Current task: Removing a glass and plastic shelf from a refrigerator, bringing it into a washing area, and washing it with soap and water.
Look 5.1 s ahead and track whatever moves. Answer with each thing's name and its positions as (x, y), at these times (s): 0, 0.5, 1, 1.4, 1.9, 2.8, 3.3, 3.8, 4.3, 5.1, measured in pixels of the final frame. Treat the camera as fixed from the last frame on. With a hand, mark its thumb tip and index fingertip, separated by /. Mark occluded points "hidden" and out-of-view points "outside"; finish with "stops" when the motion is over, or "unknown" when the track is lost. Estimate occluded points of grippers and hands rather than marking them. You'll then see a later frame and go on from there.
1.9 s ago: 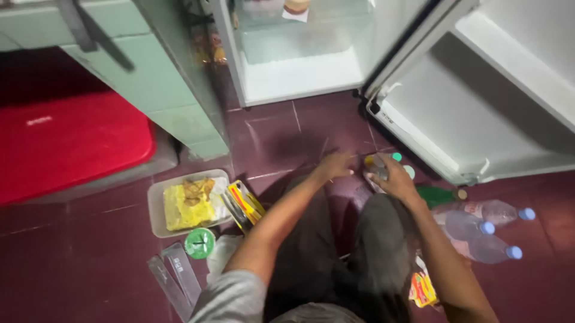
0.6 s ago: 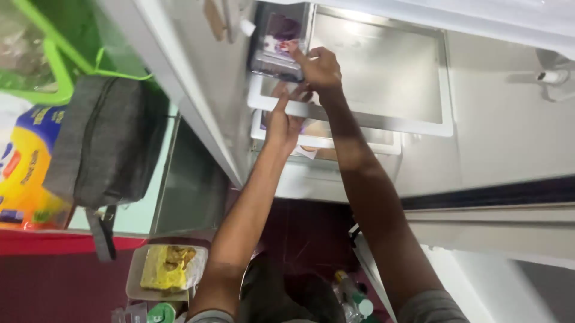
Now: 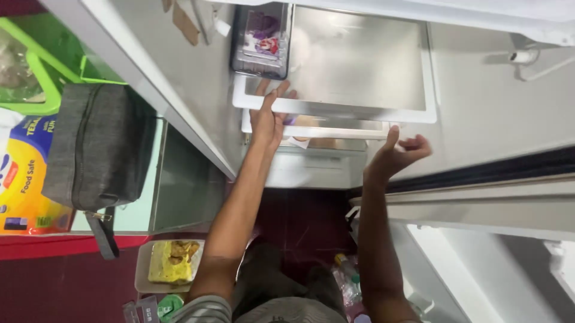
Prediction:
glass shelf with white frame: (337, 61) (335, 60) (337, 62) (334, 68) (330, 93) (326, 133) (314, 164) (307, 195) (263, 271) (229, 292)
plastic container with purple label: (262, 40) (262, 40) (262, 40) (262, 40) (258, 63) (256, 102) (255, 158) (304, 235) (320, 291) (305, 263)
left hand: (274, 94)/(269, 79) (273, 93)/(265, 78) (272, 95)/(265, 79) (269, 101)/(260, 84) (266, 130)/(257, 112) (267, 178)/(258, 158) (266, 209)/(261, 195) (261, 242)/(252, 210) (229, 321)/(219, 285) outside/(187, 317)
right hand: (397, 129)/(416, 136) (337, 109)/(354, 109) (399, 98)/(406, 87) (400, 111)/(400, 97) (397, 142)/(401, 129) (252, 123)/(290, 85) (251, 174)/(281, 137) (307, 237)/(329, 194) (323, 289)/(342, 255) (299, 266)/(318, 244)

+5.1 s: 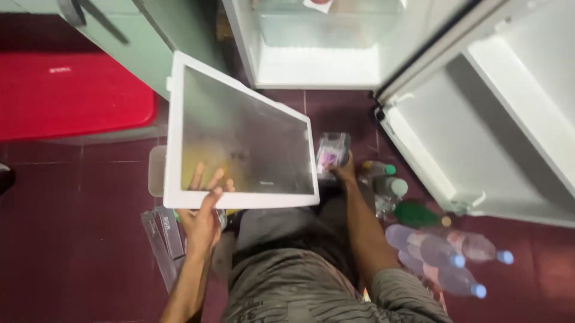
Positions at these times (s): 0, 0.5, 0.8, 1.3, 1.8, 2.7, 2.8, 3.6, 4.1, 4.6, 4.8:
glass shelf with white frame: (243, 139) (250, 134) (254, 135) (302, 130) (301, 134) outside outside outside outside hidden outside
left hand: (218, 190)/(194, 165) (221, 185)/(206, 159) (200, 189)/(189, 159) (210, 191)/(208, 161) (95, 161)/(193, 164) unknown
right hand: (324, 165)/(345, 145) (328, 160)/(341, 156) (342, 163)/(337, 160) (406, 163)/(414, 145) (428, 145)/(431, 124) outside outside/(467, 306) unknown

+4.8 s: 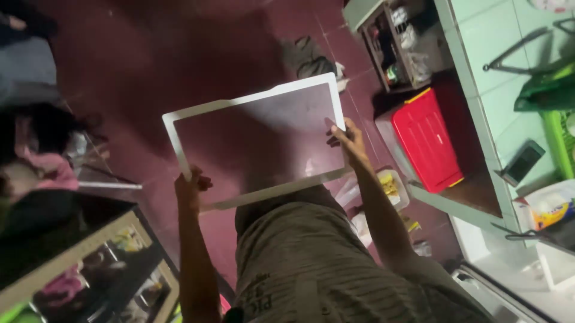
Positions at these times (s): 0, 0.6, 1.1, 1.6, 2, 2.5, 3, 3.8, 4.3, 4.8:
glass shelf with white frame: (261, 144) outside outside outside outside outside outside hidden hidden outside
left hand: (199, 168)/(201, 171) outside outside outside outside outside outside unknown
right hand: (333, 127)/(332, 121) outside outside outside outside outside outside outside unknown

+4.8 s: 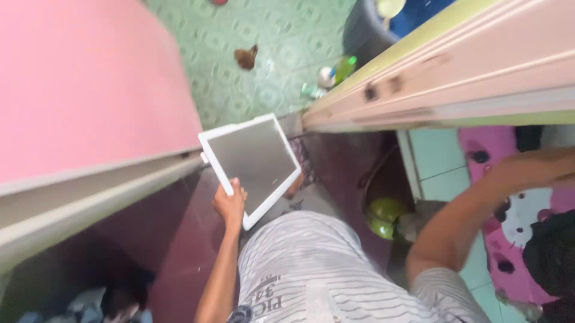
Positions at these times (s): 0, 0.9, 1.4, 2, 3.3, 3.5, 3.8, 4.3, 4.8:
glass shelf with white frame: (252, 166) (192, 211) (195, 235) (181, 290) (170, 294) (195, 281) (245, 254) (295, 231) (276, 213)
dark brown cloth: (420, 223) (420, 223) (420, 223) (420, 223) (420, 223) (420, 223) (420, 223) (433, 223) (406, 233)
left hand: (236, 179)/(236, 183) (179, 229)/(180, 231) (183, 256)/(185, 257) (170, 307)/(175, 306) (149, 307)/(150, 308) (175, 294)/(175, 295) (227, 267)/(224, 267) (274, 242)/(271, 243) (255, 225)/(253, 227)
right hand: (559, 165)/(574, 152) (235, 212)/(237, 194) (228, 238)/(230, 219) (200, 277)/(198, 259) (239, 313)/(254, 297) (284, 296)/(299, 285) (367, 263)/(371, 259) (416, 238)/(416, 241) (422, 248)/(425, 242)

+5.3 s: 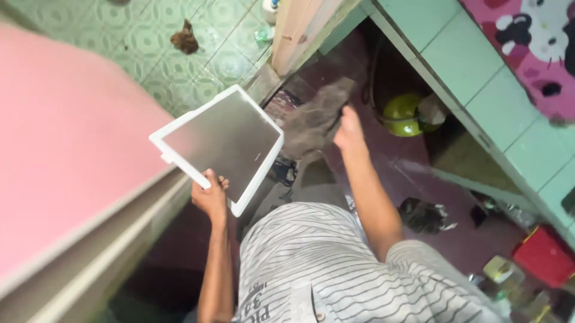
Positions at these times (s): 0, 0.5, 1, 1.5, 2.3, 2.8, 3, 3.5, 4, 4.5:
glass shelf with white frame: (220, 146) (183, 110) (150, 67) (81, 27) outside outside outside outside outside outside
dark brown cloth: (316, 121) (269, 83) (263, 27) (280, 7) outside outside stops
left hand: (210, 171)/(211, 173) (173, 133)/(175, 139) (142, 98)/(146, 102) (81, 63)/(86, 68) outside outside outside outside outside outside
right hand: (340, 97)/(329, 91) (273, 71)/(268, 65) outside outside outside outside outside outside outside outside

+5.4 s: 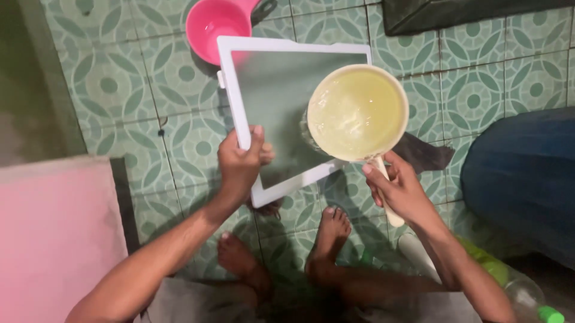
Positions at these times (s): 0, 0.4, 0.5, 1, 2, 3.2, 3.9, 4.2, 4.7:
glass shelf with white frame: (296, 112) (291, 133) (290, 132) (274, 139) (363, 108) (292, 178) (286, 180) (274, 191) (298, 133)
pale yellow water dipper: (358, 113) (313, 152) (294, 145) (332, 85) (574, 110) (292, 192) (367, 93) (435, 92) (435, 81)
left hand: (260, 130)/(261, 133) (250, 149)/(241, 146) (250, 151)/(237, 146) (235, 158)/(227, 156) (317, 140)/(328, 123) (249, 228)/(264, 221) (244, 227)/(259, 220) (239, 228)/(245, 226) (220, 180)/(214, 181)
right hand: (365, 168)/(363, 162) (331, 191)/(333, 187) (315, 184)/(319, 179) (338, 129)/(343, 123) (530, 163)/(521, 168) (328, 239)/(335, 219) (371, 151)/(385, 140) (423, 120)/(421, 119) (413, 159)/(440, 145)

